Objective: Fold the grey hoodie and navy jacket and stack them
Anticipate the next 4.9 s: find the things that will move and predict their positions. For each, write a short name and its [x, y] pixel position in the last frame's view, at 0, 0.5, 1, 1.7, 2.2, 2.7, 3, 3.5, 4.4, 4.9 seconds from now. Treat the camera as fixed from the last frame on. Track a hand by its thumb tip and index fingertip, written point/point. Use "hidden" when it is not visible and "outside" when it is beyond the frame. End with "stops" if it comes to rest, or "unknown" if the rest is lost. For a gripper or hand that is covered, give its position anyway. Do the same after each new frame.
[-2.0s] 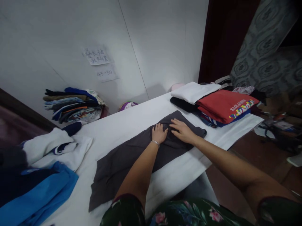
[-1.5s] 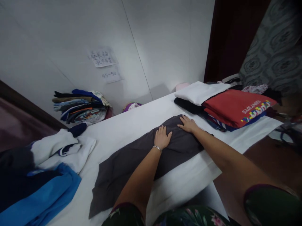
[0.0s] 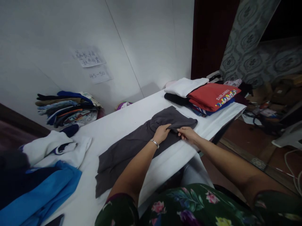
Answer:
left hand: [169, 129]/[173, 125] [167, 133]/[173, 128] [167, 128]/[171, 125] [165, 134]/[171, 130] [172, 132]/[171, 128] [168, 127]/[171, 126] [170, 127]/[171, 126] [169, 132]/[171, 128] [164, 134]/[169, 129] [163, 120]/[162, 116]
right hand: [176, 128]/[179, 133] [180, 132]/[182, 132] [178, 135]/[173, 134] [176, 138]/[178, 136] [179, 127]/[174, 125] [177, 129]/[173, 122] [179, 124]/[177, 123] [179, 130]/[175, 125] [182, 133]/[172, 126] [168, 129]/[166, 121]

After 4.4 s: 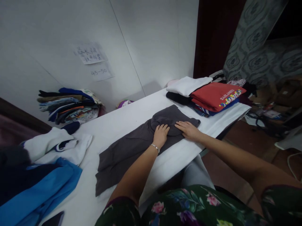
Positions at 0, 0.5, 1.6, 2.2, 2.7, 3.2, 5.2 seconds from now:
dark grey hoodie: [148, 139] [145, 141] [145, 141] [144, 143] [146, 143] [148, 144] [164, 134]
left hand: [165, 133]/[171, 128] [165, 119]/[164, 115] [165, 124]/[158, 119] [165, 124]/[158, 119] [165, 124]/[158, 119] [165, 124]/[159, 119] [122, 153]/[116, 153]
right hand: [183, 133]/[174, 126] [169, 128]/[168, 120] [164, 112]/[166, 109] [167, 109]/[166, 108] [165, 111]/[165, 112] [179, 102]/[177, 106] unknown

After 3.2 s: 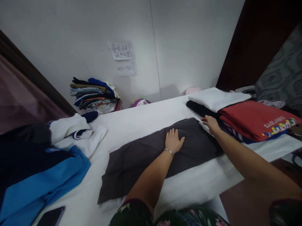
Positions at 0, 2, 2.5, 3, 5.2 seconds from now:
dark grey hoodie: [160, 154] [181, 150] [170, 148] [168, 151] [170, 153]
left hand: [184, 137]/[177, 129] [133, 158]/[126, 156] [114, 162]/[109, 160] [114, 167]/[106, 161] [112, 166]/[111, 171]

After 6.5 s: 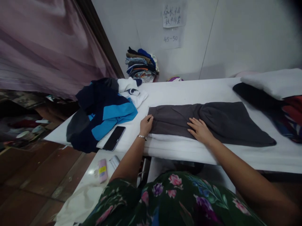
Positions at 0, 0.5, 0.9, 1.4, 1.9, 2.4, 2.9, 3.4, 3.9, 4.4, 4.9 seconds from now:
left hand: [152, 117]/[154, 116] [144, 131]/[144, 131] [145, 133]/[142, 135] [141, 131]/[139, 133] [143, 130]/[143, 126] [142, 115]/[144, 112] [154, 103]/[151, 105] [150, 104]/[148, 105] [151, 103]/[150, 104] unknown
right hand: [189, 129]/[187, 124] [191, 141]/[187, 137] [190, 142]/[186, 138] [191, 140]/[188, 140] [182, 138]/[179, 139] [182, 141]/[179, 138] [181, 139]/[180, 137] stops

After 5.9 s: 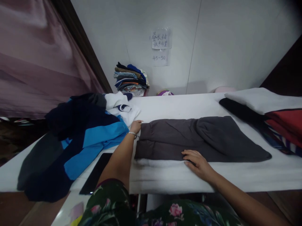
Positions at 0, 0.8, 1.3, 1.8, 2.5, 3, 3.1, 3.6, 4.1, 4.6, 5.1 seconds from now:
right hand: [187, 162]/[183, 160] [231, 117]/[234, 116] [229, 123]/[231, 123] unknown

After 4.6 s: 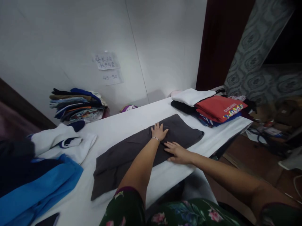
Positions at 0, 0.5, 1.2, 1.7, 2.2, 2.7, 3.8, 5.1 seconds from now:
left hand: [168, 129]/[163, 124] [166, 129]/[159, 125] [171, 134]/[167, 127] [181, 147]/[178, 136] [170, 138]/[166, 131] [169, 136]/[165, 131] [166, 136]/[161, 130] [162, 148]/[157, 139]
right hand: [167, 157]/[163, 146] [178, 139]/[177, 132] [201, 145]/[198, 138] [199, 138]/[199, 130] [198, 131]/[198, 127] [189, 129]/[190, 128] [171, 122]/[172, 118] [176, 133]/[175, 130]

